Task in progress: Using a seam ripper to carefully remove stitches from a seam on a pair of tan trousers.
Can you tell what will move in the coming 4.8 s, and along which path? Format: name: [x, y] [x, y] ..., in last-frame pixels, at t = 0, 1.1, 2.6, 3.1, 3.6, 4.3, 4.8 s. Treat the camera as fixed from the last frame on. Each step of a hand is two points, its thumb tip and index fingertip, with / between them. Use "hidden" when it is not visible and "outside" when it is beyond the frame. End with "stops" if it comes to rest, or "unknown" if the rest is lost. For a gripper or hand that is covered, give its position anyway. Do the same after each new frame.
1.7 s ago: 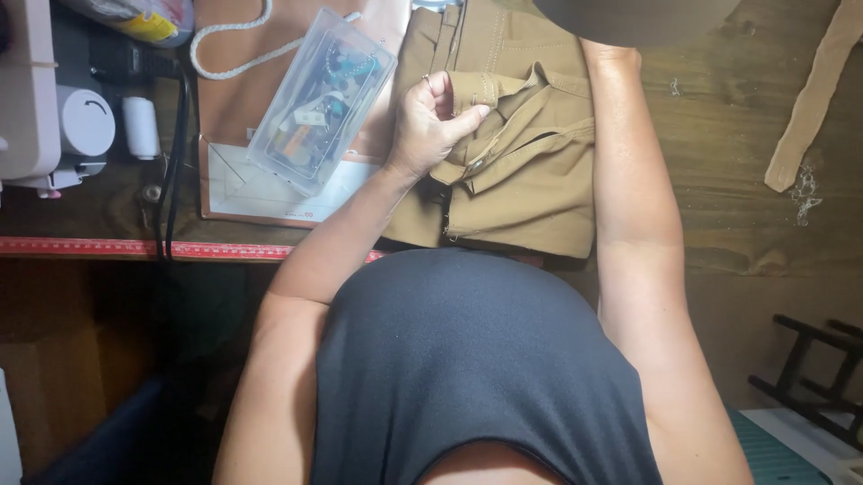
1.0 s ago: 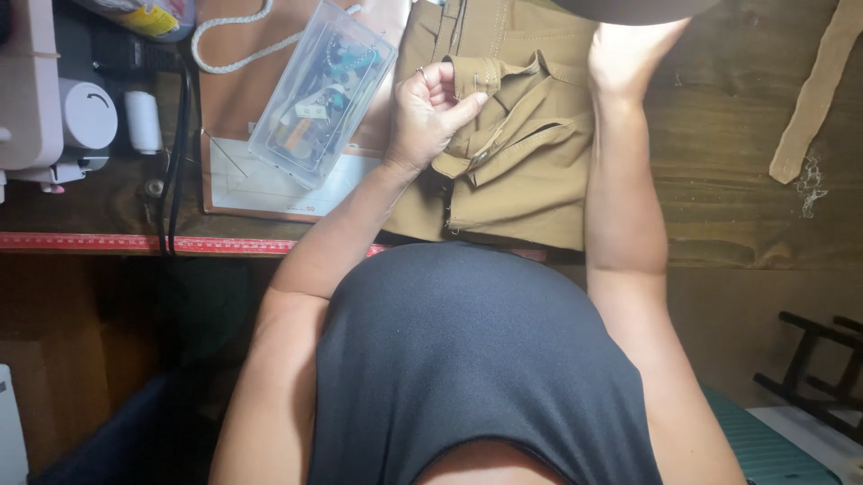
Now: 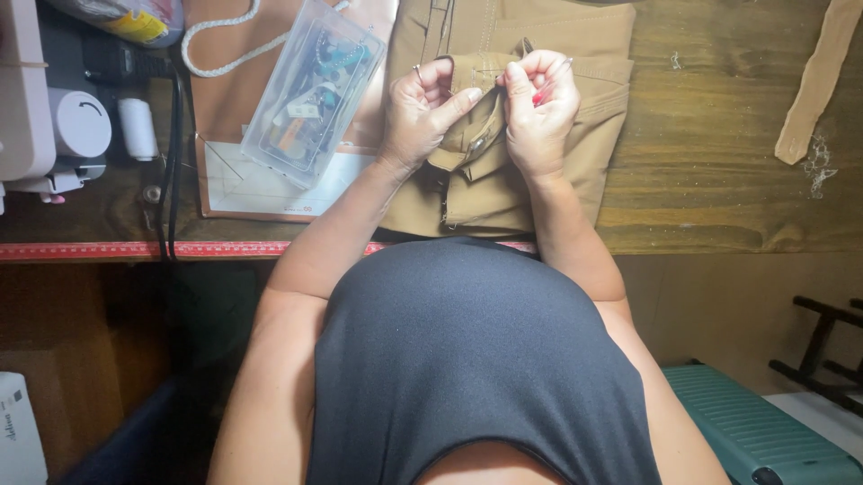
red seam ripper: [538, 97] [525, 103] [555, 121] [480, 110] [480, 112] [478, 118] [473, 117]
small sewing pin: [492, 71] [487, 77] [473, 62] [470, 55] [473, 60] [471, 64] [465, 63]
left hand: [479, 93]/[478, 67] [476, 86]/[469, 72] [472, 94]/[464, 80] [469, 84]/[472, 65] [472, 92]/[461, 97] [475, 92]/[465, 99] [471, 91]/[468, 87]
right hand: [512, 64]/[518, 72] [502, 73]/[504, 78] [576, 111]/[544, 91] [484, 131]/[484, 110] [489, 136]/[483, 120] [493, 142]/[481, 132] [489, 139]/[477, 130]

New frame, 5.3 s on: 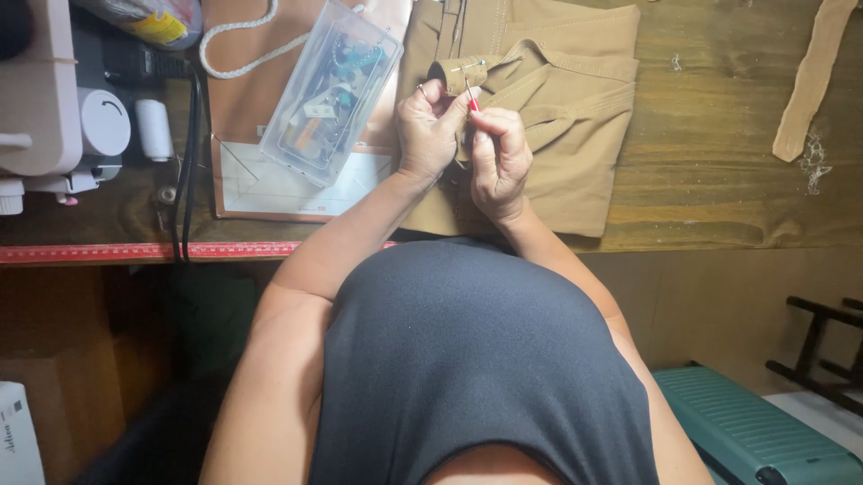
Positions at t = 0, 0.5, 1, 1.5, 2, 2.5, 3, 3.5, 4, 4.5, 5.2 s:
red seam ripper: [475, 106] [484, 114] [486, 119] [490, 121] [490, 121] [479, 130] [485, 129] [487, 124] stops
small sewing pin: [472, 65] [473, 62] [483, 69] [487, 72] [488, 68] [483, 79] stops
left hand: [474, 89]/[464, 106] [477, 89]/[476, 82] [483, 94]/[479, 97] [486, 99]/[487, 101] [475, 96]/[479, 117] [467, 89]/[455, 134] [471, 97]/[468, 130] [470, 101]/[461, 131] [476, 106]/[462, 128] [470, 99]/[469, 126] [474, 107]/[459, 122]
right hand: [486, 131]/[476, 116] [484, 133]/[496, 125] [483, 142]/[495, 131] [487, 150]/[500, 136] [486, 147]/[498, 130] [470, 147]/[481, 126] [479, 142]/[485, 123] [492, 136]/[489, 122] [495, 133]/[498, 121] [493, 135]/[493, 123] [489, 138]/[493, 125]

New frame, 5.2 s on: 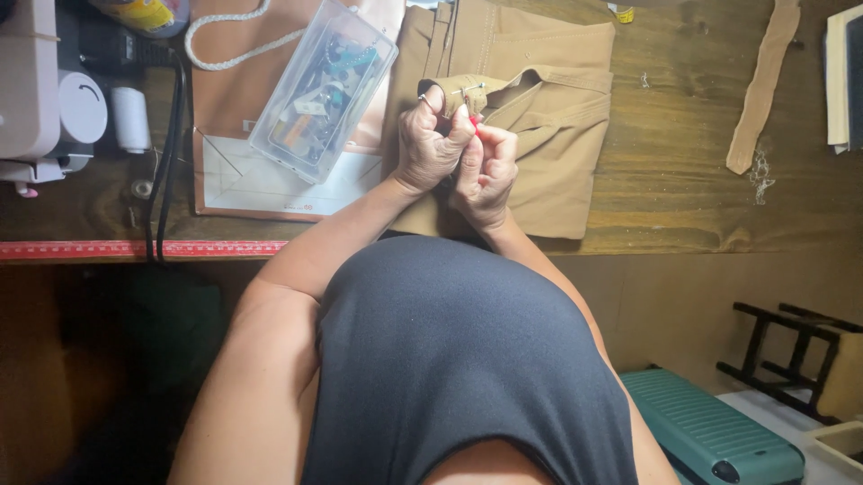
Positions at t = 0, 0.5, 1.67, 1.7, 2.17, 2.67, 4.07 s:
red seam ripper: [475, 123] [479, 131] [486, 121] [485, 120] [497, 115] [496, 67] hidden
left hand: [461, 110]/[446, 123] [462, 100]/[447, 123] [472, 108]/[461, 127] [472, 109]/[459, 129] [472, 107]/[458, 117] [470, 107]/[462, 97] [463, 108]/[461, 94]
right hand: [476, 140]/[479, 127] [484, 145]/[484, 137] [492, 130]/[489, 124] [491, 131]/[489, 124] [514, 114]/[504, 116] [477, 86]/[479, 77] outside

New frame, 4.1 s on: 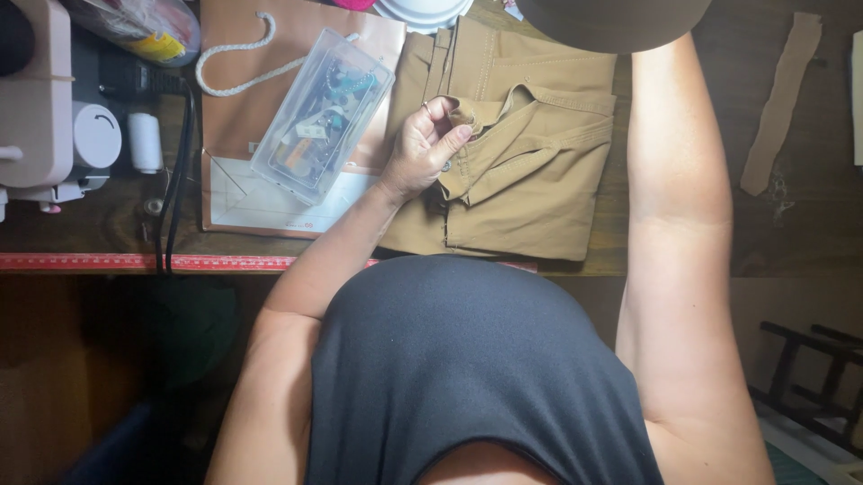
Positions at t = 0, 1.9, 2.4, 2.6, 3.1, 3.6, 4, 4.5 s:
left hand: [468, 125]/[467, 112] [469, 99]/[428, 40] [456, 71]/[456, 69] [461, 71]/[430, 94] [462, 73]/[427, 104] [462, 74]/[427, 105] [462, 75]/[424, 105] [465, 96]/[460, 87]

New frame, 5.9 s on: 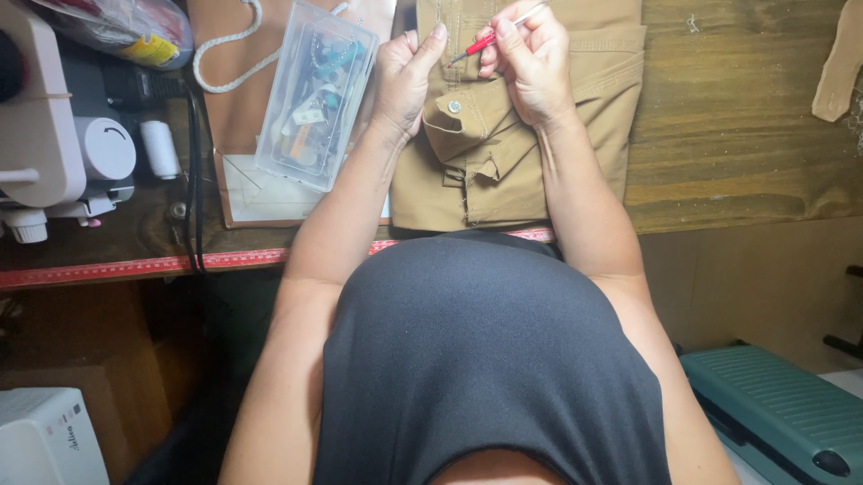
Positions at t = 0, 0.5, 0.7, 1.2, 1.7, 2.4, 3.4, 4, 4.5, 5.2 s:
red seam ripper: [489, 39] [499, 37] [507, 40] [520, 36] [509, 36] [501, 42] [514, 38] [507, 41] [511, 45] [512, 49]
left hand: [442, 30]/[418, 63] [468, 70]/[469, 55] [468, 65]/[467, 57] [461, 61]/[460, 67] [462, 60]/[461, 50] [462, 59]/[457, 66] [461, 60]/[455, 71] [462, 61]/[455, 70] [464, 65]/[466, 57] [443, 47]/[410, 87]
right hand: [499, 23]/[500, 24] [512, 19]/[518, 20] [520, 20]/[526, 23] [540, 24]/[556, 26] [530, 23]/[542, 24] [520, 28]/[532, 31] [533, 27]/[547, 29] [529, 27]/[541, 30] [528, 31]/[534, 33] [531, 39]/[552, 36]

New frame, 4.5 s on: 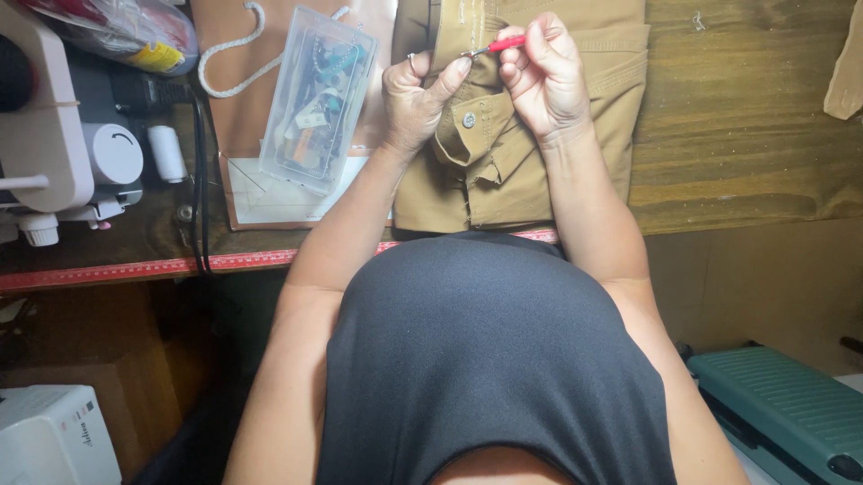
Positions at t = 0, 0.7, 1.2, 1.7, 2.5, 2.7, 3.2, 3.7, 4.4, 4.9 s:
red seam ripper: [511, 43] [511, 47] [515, 43] outside [512, 8] [518, 10] [506, 12] [499, 21] [507, 17] [499, 17]
left hand: [464, 64]/[466, 56] [442, 46]/[410, 87] [442, 42]/[423, 72] [459, 25]/[454, 31] [448, 20]/[433, 56] [447, 21]/[432, 57] [450, 27]/[446, 53] [458, 36]/[437, 64] [448, 29]/[413, 71] [451, 33]/[418, 73]
right hand: [529, 28]/[535, 30] [530, 37]/[552, 33] [518, 42]/[545, 39] outside outside/[529, 1] outside/[535, 3] outside [505, 10]/[512, 13] [515, 14]/[537, 13] [512, 10]/[527, 9]

